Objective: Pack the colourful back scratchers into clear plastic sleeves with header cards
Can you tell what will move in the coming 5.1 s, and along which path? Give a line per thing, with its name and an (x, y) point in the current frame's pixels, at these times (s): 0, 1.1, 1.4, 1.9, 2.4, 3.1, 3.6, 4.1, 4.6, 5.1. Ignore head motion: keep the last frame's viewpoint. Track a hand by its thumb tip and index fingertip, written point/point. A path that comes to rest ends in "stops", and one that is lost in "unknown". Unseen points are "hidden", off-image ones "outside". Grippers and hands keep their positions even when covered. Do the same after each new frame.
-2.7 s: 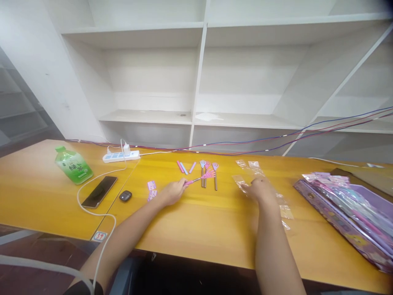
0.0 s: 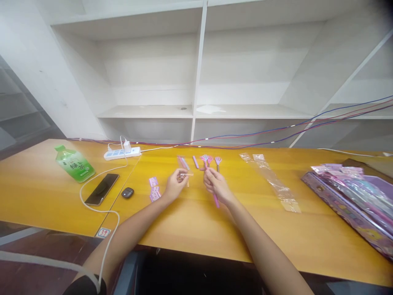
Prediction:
pink back scratcher with handle: (211, 184) (206, 185) (206, 187) (207, 186) (208, 182) (205, 184) (199, 183) (187, 173) (184, 175) (182, 174)
clear plastic sleeve: (187, 174) (190, 170) (179, 170) (173, 173) (176, 173) (182, 171) (180, 173) (166, 166) (175, 169) (178, 171)
left hand: (189, 176)/(187, 173) (194, 189)/(192, 182) (192, 187)/(189, 161) (190, 181)/(189, 170) (189, 181)/(188, 166) (191, 178)/(191, 169) (195, 182)/(193, 175) (180, 170)/(175, 165) (191, 179)/(187, 175) (193, 180)/(189, 177)
right hand: (205, 171)/(202, 172) (198, 177)/(200, 179) (197, 180)/(201, 184) (200, 174)/(201, 179) (206, 180)/(213, 189) (200, 184)/(204, 191) (195, 182)/(196, 170) (201, 182)/(203, 182) (193, 186)/(194, 184) (193, 184)/(193, 183)

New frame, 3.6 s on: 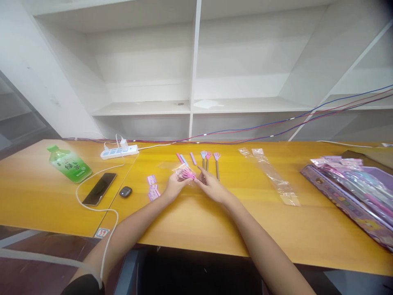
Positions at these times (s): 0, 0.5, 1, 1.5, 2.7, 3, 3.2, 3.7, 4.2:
pink back scratcher with handle: (197, 179) (185, 170) (182, 172) (180, 172) (181, 169) (188, 166) (191, 168) (189, 165) (189, 164)
clear plastic sleeve: (177, 170) (164, 164) (172, 166) (176, 169) (180, 167) (187, 162) (191, 165) (187, 161) (187, 161)
left hand: (193, 179)/(191, 172) (178, 167)/(173, 163) (189, 176)/(185, 172) (191, 177)/(187, 174) (190, 176)/(188, 173) (194, 180)/(194, 179) (192, 177)/(194, 180) (194, 180)/(195, 179) (191, 177)/(193, 176)
right hand: (194, 179)/(194, 167) (199, 179)/(201, 179) (192, 183)/(192, 181) (192, 181)/(191, 180) (192, 181)/(189, 182) (193, 179)/(191, 181) (192, 178)/(192, 180) (193, 178)/(193, 175) (191, 179)/(193, 181)

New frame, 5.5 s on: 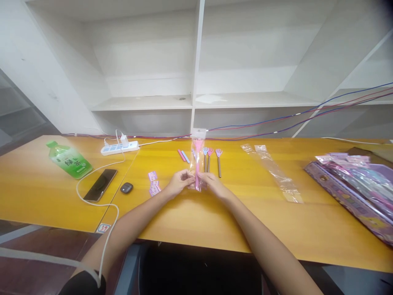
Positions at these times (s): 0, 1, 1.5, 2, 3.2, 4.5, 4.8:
pink back scratcher with handle: (198, 166) (197, 190) (197, 192) (197, 192) (195, 187) (195, 205) (191, 216)
clear plastic sleeve: (197, 161) (196, 188) (196, 189) (196, 189) (194, 186) (193, 204) (190, 213)
pink printed header card: (153, 176) (157, 177) (158, 178) (160, 169) (195, 172) (192, 172) (191, 173)
left hand: (197, 180)/(191, 180) (158, 175)/(149, 166) (160, 176)/(158, 166) (155, 166)/(162, 161) (193, 178)/(191, 176) (190, 175)/(187, 162) (193, 182)/(193, 166)
right hand: (197, 174)/(200, 184) (190, 180)/(191, 183) (190, 181)/(191, 184) (190, 181)/(192, 184) (190, 179)/(189, 170) (193, 175)/(196, 175) (196, 172)/(195, 171)

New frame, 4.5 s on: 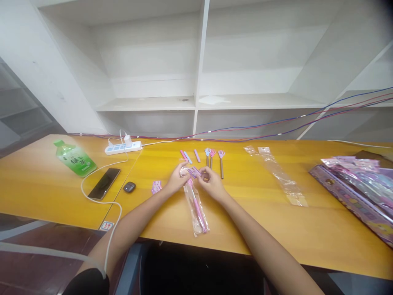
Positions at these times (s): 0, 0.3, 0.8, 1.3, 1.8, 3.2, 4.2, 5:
pink back scratcher with handle: (196, 206) (193, 217) (194, 219) stops
clear plastic sleeve: (195, 204) (191, 213) (192, 216) stops
left hand: (192, 176)/(189, 162) (195, 183)/(195, 167) (191, 173)/(199, 171) (185, 168)/(199, 168) (182, 166)/(199, 168) (180, 164)/(197, 169) (182, 165)/(199, 170) (184, 167)/(200, 168)
right hand: (196, 175)/(199, 175) (199, 173)/(197, 171) (202, 170)/(201, 170) (203, 169)/(201, 168) (202, 170)/(202, 171) (202, 170)/(201, 171) (202, 172)/(198, 171) (201, 175)/(196, 173)

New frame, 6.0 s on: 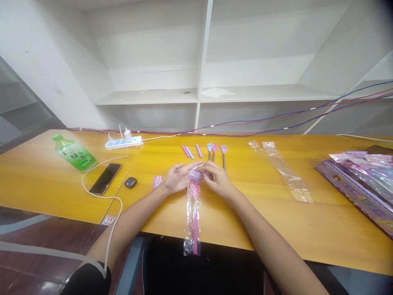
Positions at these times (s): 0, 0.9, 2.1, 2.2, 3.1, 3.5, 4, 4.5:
left hand: (185, 162)/(203, 163) (189, 164)/(204, 159) (199, 174)/(202, 172) (199, 174)/(202, 173) (200, 174)/(201, 170) (199, 173)/(194, 174) (200, 173)/(195, 173) (202, 177)/(196, 175)
right hand: (203, 173)/(196, 172) (202, 167)/(204, 156) (204, 171)/(199, 171) (204, 171)/(198, 172) (197, 170)/(206, 176) stops

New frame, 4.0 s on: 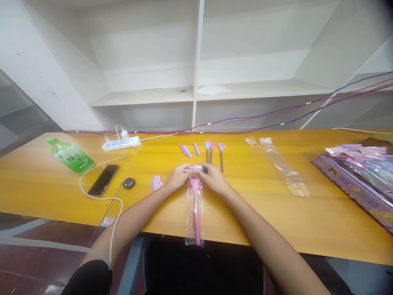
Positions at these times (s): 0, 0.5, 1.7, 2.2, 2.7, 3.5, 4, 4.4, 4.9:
pink back scratcher with handle: (197, 211) (198, 211) (197, 192) (346, 160) hidden hidden hidden hidden hidden
clear plastic sleeve: (195, 209) (197, 209) (194, 190) (342, 158) hidden hidden hidden hidden hidden
pink printed header card: (195, 169) (197, 169) (185, 158) (310, 134) (348, 149) hidden hidden hidden hidden
pink claw with metal shaft: (212, 153) (212, 153) (212, 153) (212, 153) (212, 153) (212, 153) (217, 153) (219, 153) (224, 151)
pink handle grip: (183, 150) (183, 150) (183, 150) (183, 150) (183, 150) (183, 150) (182, 149) (180, 147) (191, 162)
left hand: (197, 171)/(193, 172) (200, 176)/(194, 174) (184, 158)/(185, 156) (198, 171)/(201, 168) (200, 184)/(205, 187) (189, 172)/(195, 170) (183, 147)/(182, 150) (185, 151)/(180, 151) (188, 165)/(190, 169)
right hand: (195, 170)/(202, 175) (197, 170)/(204, 175) (190, 191)/(197, 189) (367, 180)/(356, 170) (360, 159)/(356, 159) (214, 157)/(217, 158) (211, 160)/(215, 161) (213, 163)/(215, 166) (214, 162)/(217, 167)

